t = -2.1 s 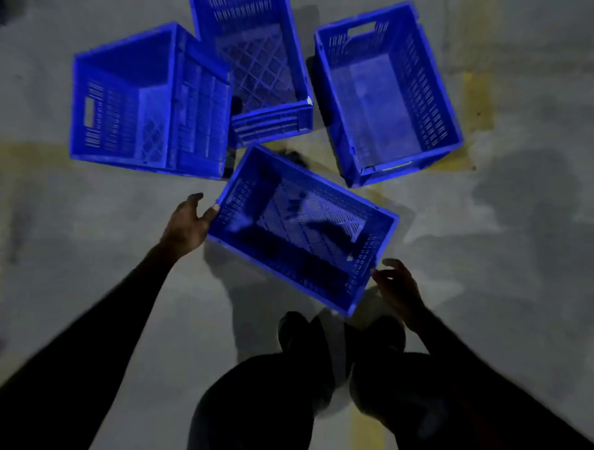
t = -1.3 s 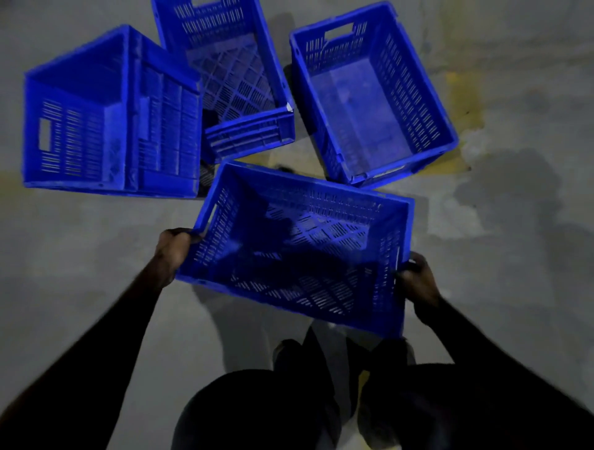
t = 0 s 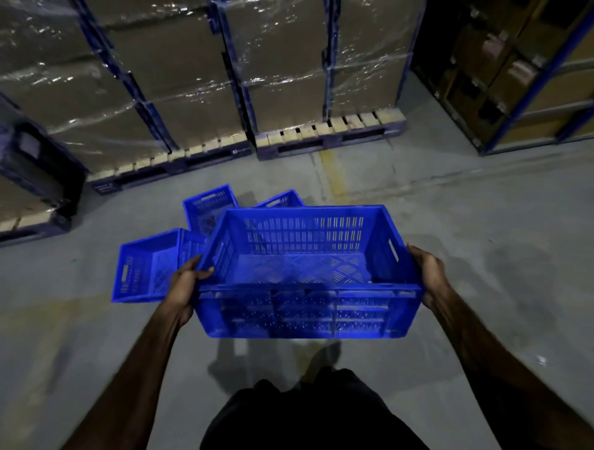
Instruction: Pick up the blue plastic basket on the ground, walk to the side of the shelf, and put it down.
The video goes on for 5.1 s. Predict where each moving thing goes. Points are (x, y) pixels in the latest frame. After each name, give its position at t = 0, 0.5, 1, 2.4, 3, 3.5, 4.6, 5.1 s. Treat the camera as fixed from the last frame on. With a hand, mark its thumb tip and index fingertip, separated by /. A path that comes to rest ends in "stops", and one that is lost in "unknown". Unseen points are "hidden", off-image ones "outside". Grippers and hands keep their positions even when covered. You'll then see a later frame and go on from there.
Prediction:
blue plastic basket with lattice bottom: (308, 273) (341, 245) (372, 191) (437, 90) (446, 67) (464, 72) (461, 132) (456, 136)
left hand: (215, 272)/(211, 254) (257, 234)/(257, 213) (311, 166)/(314, 158) (388, 74)/(390, 68) (412, 43)/(418, 39) (430, 51)/(435, 54) (426, 119)/(432, 117) (423, 122)/(429, 118)
right hand: (405, 247)/(394, 251) (425, 248)/(423, 239) (452, 210)/(461, 199) (497, 97)/(504, 92) (495, 84)/(504, 88) (501, 89)/(511, 93) (466, 164)/(472, 163) (456, 169)/(463, 167)

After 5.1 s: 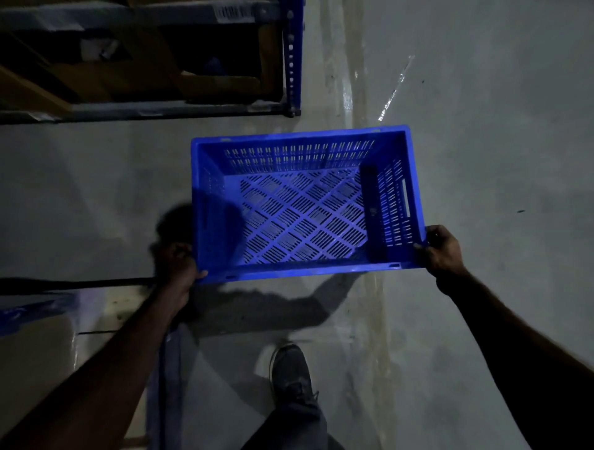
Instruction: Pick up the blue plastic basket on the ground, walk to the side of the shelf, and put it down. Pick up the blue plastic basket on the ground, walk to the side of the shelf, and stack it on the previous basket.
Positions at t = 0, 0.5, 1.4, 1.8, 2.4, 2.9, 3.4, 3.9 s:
blue plastic basket with lattice bottom: (304, 206) (302, 208) (309, 229) stops
left hand: (196, 268)/(193, 251) (201, 271)/(196, 255) (250, 390)/(227, 346) unknown
right hand: (413, 249)/(422, 237) (404, 251)/(408, 240) (471, 357)/(479, 319) unknown

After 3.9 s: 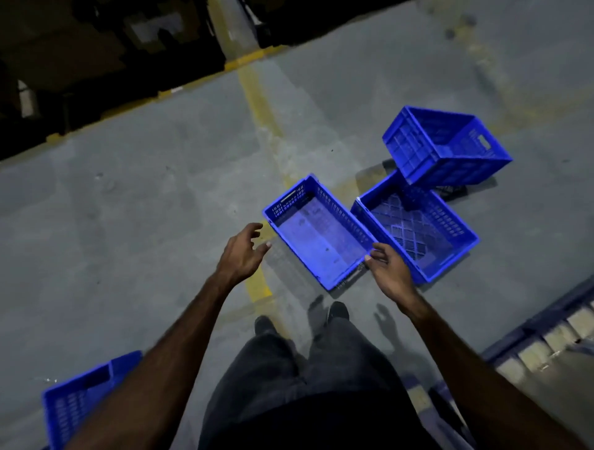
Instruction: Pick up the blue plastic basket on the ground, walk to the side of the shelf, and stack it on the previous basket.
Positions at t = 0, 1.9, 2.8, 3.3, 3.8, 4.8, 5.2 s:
blue plastic basket with solid bottom: (320, 232) (301, 232) (236, 238) (167, 325) outside outside outside
left hand: (271, 243)/(261, 227) (241, 211)/(243, 207) (123, 295)/(115, 271) (43, 428)/(30, 422) outside outside outside
right hand: (366, 257)/(372, 247) (358, 248)/(357, 244) (334, 194)/(326, 181) (241, 234)/(230, 229) (95, 344)/(83, 343) outside (7, 414)/outside

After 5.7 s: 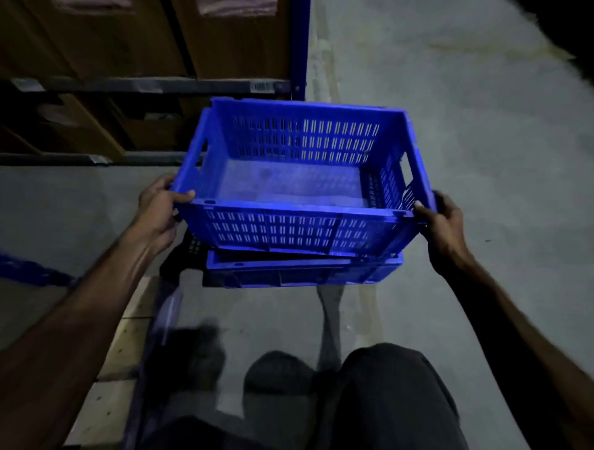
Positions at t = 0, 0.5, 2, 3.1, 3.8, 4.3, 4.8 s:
blue plastic basket with solid bottom: (303, 181) (306, 188) (308, 197) stops
left hand: (196, 199)/(190, 179) (194, 205)/(203, 206) (207, 285)/(199, 248) (215, 295)/(217, 256) (219, 287)/(214, 257) (222, 298)/(220, 264) (244, 264)/(248, 268)
right hand: (415, 209)/(416, 194) (407, 225)/(410, 217) (398, 280)/(399, 253) (392, 284)/(394, 254) (378, 281)/(392, 258) (379, 281)/(391, 261) (316, 272)/(312, 275)

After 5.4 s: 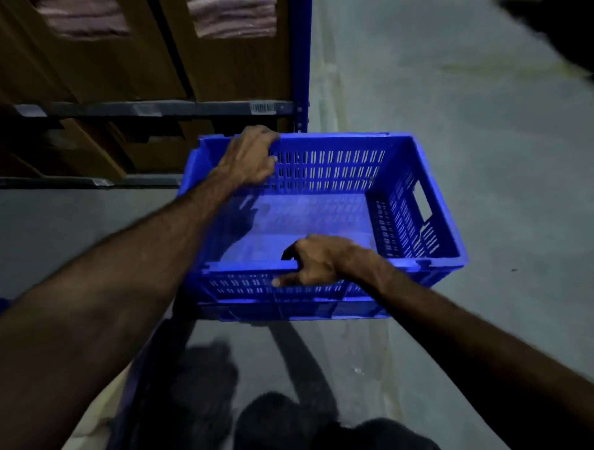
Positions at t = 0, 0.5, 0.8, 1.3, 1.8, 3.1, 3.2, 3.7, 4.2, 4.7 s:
blue plastic basket with solid bottom: (317, 215) (317, 203) (314, 199) (311, 183) (308, 202) (312, 227) stops
left hand: (274, 159)/(275, 134) (286, 172)/(276, 137) (282, 175)/(277, 136) (218, 206)/(195, 162) (193, 227)/(179, 218) (201, 234)/(168, 206) (197, 257)/(168, 225) unknown
right hand: (273, 282)/(288, 262) (279, 277)/(294, 267) (282, 274)/(294, 266) (314, 212)/(319, 204) (419, 216)/(428, 212) (443, 226)/(469, 218) (466, 240)/(492, 229) unknown

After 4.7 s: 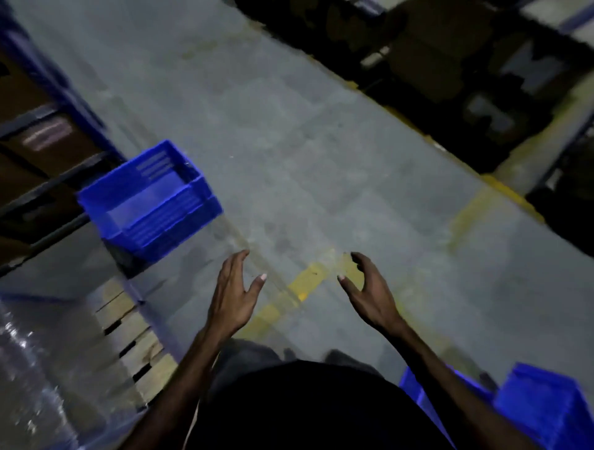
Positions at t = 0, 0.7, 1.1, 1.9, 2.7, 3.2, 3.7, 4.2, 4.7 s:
blue plastic basket with lattice bottom: (548, 408) (548, 408) (548, 408) (548, 408) (548, 408) (548, 408) (546, 439) outside outside
left hand: (261, 274)/(246, 250) (436, 337)/(443, 309) (472, 385)/(481, 357) outside outside outside/(578, 446) (543, 440)/(539, 426) (554, 444)/(563, 436) outside
right hand: (340, 276)/(353, 254) (490, 440)/(516, 445) outside outside outside outside outside outside outside

